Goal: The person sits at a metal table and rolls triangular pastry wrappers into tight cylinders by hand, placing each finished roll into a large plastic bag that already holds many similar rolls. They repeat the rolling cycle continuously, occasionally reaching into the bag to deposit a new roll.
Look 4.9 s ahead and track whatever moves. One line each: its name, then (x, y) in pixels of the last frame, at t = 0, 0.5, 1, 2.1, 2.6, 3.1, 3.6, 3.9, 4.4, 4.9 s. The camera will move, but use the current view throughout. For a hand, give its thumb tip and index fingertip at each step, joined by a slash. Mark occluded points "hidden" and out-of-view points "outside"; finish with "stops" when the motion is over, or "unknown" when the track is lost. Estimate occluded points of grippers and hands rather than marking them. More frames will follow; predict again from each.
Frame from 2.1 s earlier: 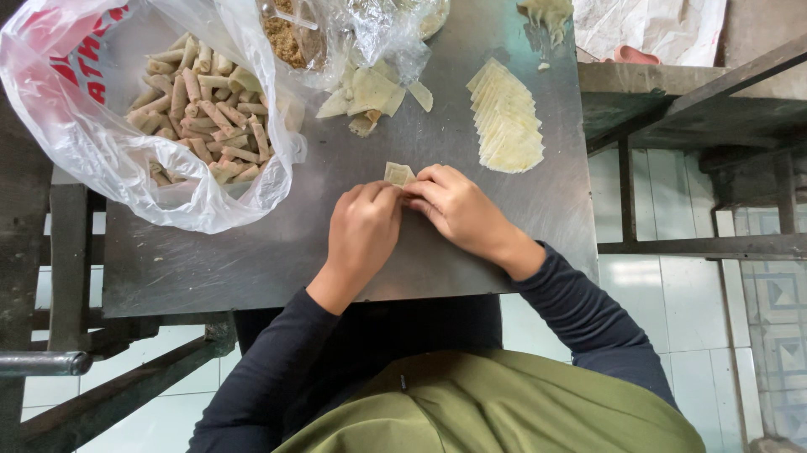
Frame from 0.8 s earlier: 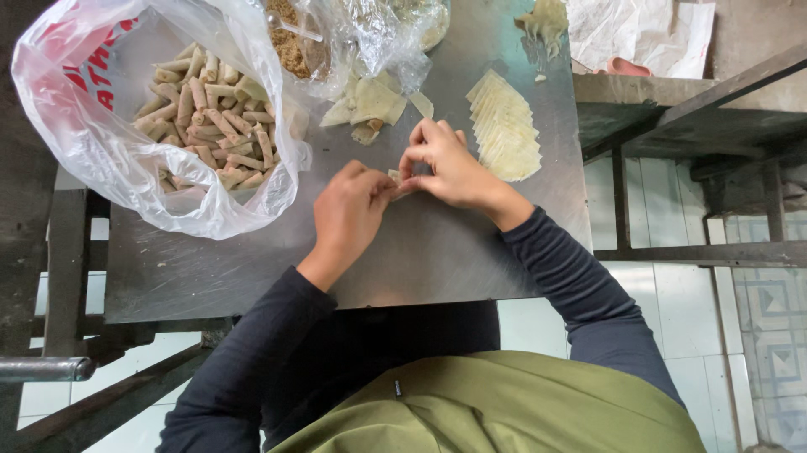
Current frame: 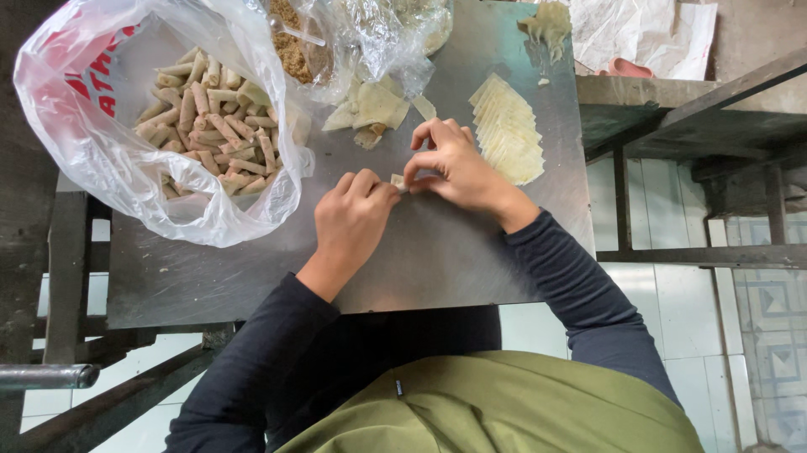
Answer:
pale pastry wrapper roll: (398, 184) (389, 164) (388, 135) (232, 45) (406, 112) (400, 166) (403, 189) stops
left hand: (394, 198)/(390, 195) (375, 146)/(367, 143) (379, 144)/(373, 137) (217, 61)/(210, 49) (397, 133)/(398, 116) (388, 164)/(388, 156) (392, 189)/(384, 188) (396, 203)/(390, 192) stops
right hand: (412, 190)/(412, 183) (390, 146)/(399, 139) (519, 154)/(525, 148) (475, 180)/(474, 166) (414, 121)/(409, 105) (470, 111)/(462, 102) (575, 101)/(549, 88) (569, 92)/(555, 86) (571, 98)/(549, 75) (595, 98)/(577, 94)

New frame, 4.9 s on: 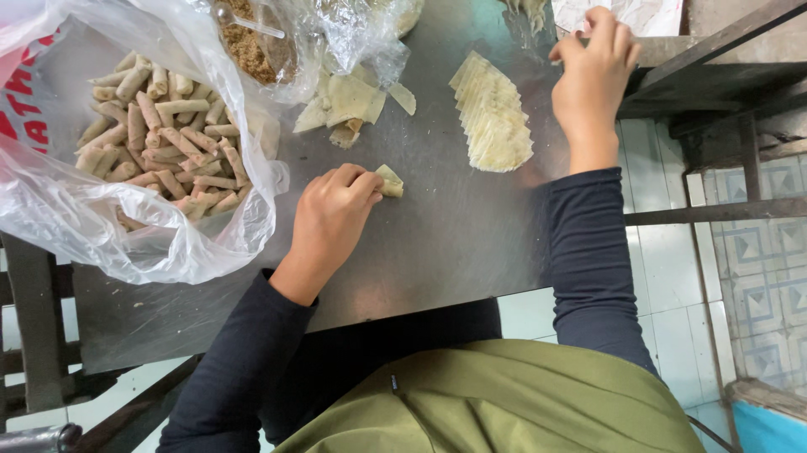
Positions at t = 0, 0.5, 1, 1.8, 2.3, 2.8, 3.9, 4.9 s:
pale pastry wrapper roll: (388, 182) (391, 186) (391, 190) (388, 171) (384, 156) (385, 142) hidden hidden
pale triangular pastry wrapper: hidden hidden hidden hidden hidden hidden (485, 133) (517, 94)
left hand: (379, 195)/(374, 188) (371, 197)/(376, 193) (373, 201)/(376, 196) (380, 174)/(376, 167) (372, 159)/(359, 153) (371, 133)/(367, 136) (417, 162)/(420, 156) (431, 131)/(441, 120)
right hand: (575, 65)/(557, 62) (426, 179)/(391, 172) (420, 180)/(388, 166) (397, 177)/(403, 170) (394, 153)/(406, 142) (395, 117)/(398, 120) (480, 150)/(481, 146) (530, 84)/(528, 76)

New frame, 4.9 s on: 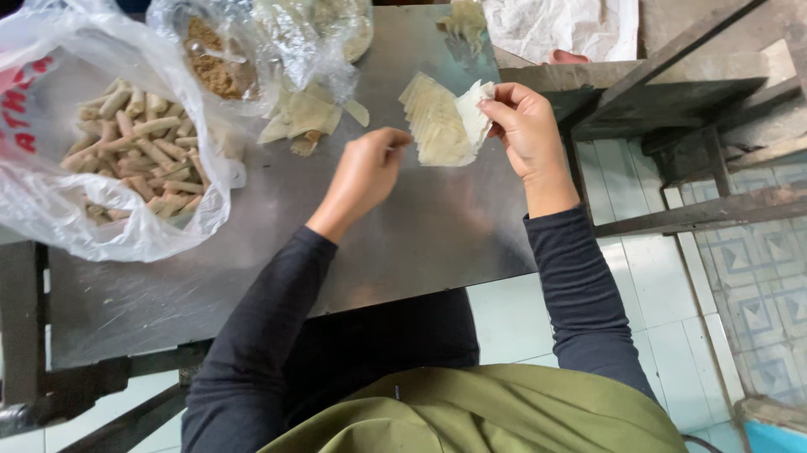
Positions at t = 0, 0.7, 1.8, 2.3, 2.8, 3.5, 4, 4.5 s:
pale triangular pastry wrapper: (474, 113) (385, 184) (375, 204) (380, 192) stops
small clear plastic spoon: (221, 54) (221, 54) (225, 41) (281, 42) (399, 181) (406, 187) (224, 70) (224, 70)
left hand: (397, 148)/(405, 139) (364, 186)/(360, 183) (360, 200)/(359, 191) (359, 193)/(352, 175) (352, 194)/(347, 172) (351, 196)/(349, 174) (362, 200)/(363, 175) (369, 203)/(365, 200)
right hand: (484, 103)/(482, 97) (378, 146)/(386, 132) (232, 22)/(226, 30) (337, 18)/(320, 24) (444, 170)/(428, 175) (446, 196)/(435, 197) (264, 72)/(233, 14) (400, 197)/(407, 183)

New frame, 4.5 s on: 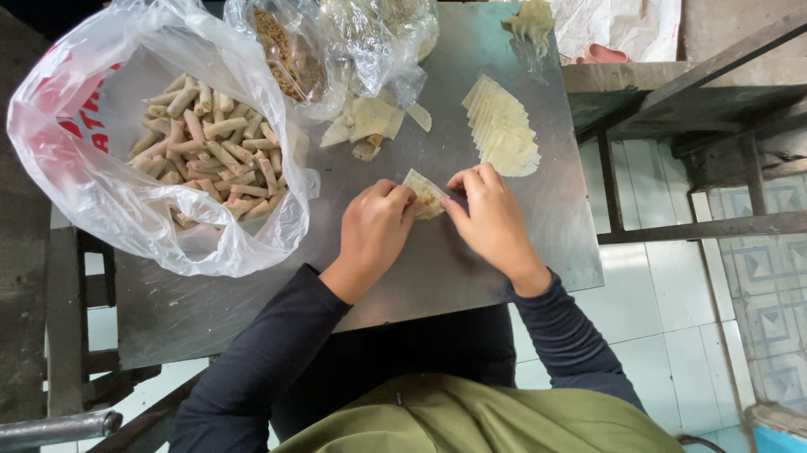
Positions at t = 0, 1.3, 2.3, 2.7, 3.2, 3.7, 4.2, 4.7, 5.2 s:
pale triangular pastry wrapper: (425, 195) (426, 194) (425, 191) (420, 187) (417, 184) (410, 177) (411, 178) (407, 173) (404, 161)
left hand: (414, 204)/(410, 201) (416, 205)/(411, 202) (421, 203)/(420, 198) (416, 207)/(414, 205) (420, 191)/(402, 179) (409, 188)/(401, 191) (401, 189)/(397, 195) (398, 173)/(400, 174) (391, 152)/(378, 148)
right hand: (445, 199)/(453, 185) (447, 199)/(455, 189) (445, 203)/(444, 187) (432, 205)/(425, 193) (426, 185)/(427, 177) (422, 186)/(424, 183) (422, 191)/(424, 182) (413, 172)/(415, 165) (412, 149)/(425, 146)

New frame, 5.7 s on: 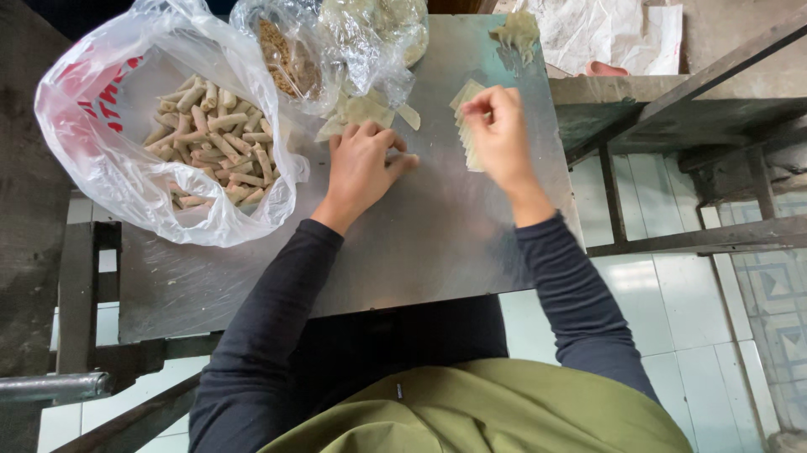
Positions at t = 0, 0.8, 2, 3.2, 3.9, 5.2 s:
pale triangular pastry wrapper: hidden (486, 144) (395, 187) stops
small clear plastic spoon: (282, 70) (282, 70) (282, 70) (282, 70) (305, 58) (427, 188)
left hand: (410, 163)/(396, 153) (317, 129)/(314, 125) (384, 191)/(388, 177) (376, 186)/(372, 178) (381, 198)/(378, 182) (376, 199)/(370, 179)
right hand: (461, 106)/(471, 107) (498, 154)/(499, 154) (399, 218)/(404, 199) (316, 89)/(316, 69) (319, 38)/(317, 37) (460, 188)/(452, 181)

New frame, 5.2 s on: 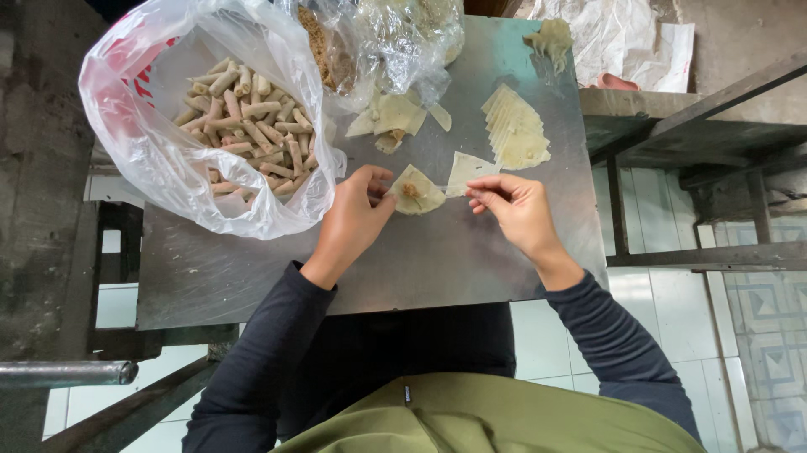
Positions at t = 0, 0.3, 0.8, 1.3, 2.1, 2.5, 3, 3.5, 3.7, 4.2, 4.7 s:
pale triangular pastry wrapper: (415, 191) (413, 191) (416, 193) (420, 192) (419, 189) (414, 188) (412, 183) (409, 190) (413, 182) (408, 180) (407, 174)
small clear plastic spoon: (445, 189) (438, 196) (463, 195) (343, 67) stops
left hand: (393, 197)/(388, 176) (391, 199)/(387, 176) (395, 198)/(389, 174) (401, 198)/(399, 184) (402, 210)/(405, 204) (401, 211)/(409, 205) (404, 202)/(401, 199) (400, 186)/(397, 183) (399, 197)/(393, 197) (403, 190)/(399, 187) (403, 182)/(397, 180)
right hand: (477, 191)/(469, 184) (484, 209)/(464, 200) (514, 216)/(490, 202) (392, 92)/(393, 72) (439, 201)/(446, 193) (427, 206)/(434, 191) (418, 216)/(416, 199) (414, 186)/(416, 182) (417, 204)/(425, 192) (419, 199)/(427, 187) (416, 185)/(417, 178)

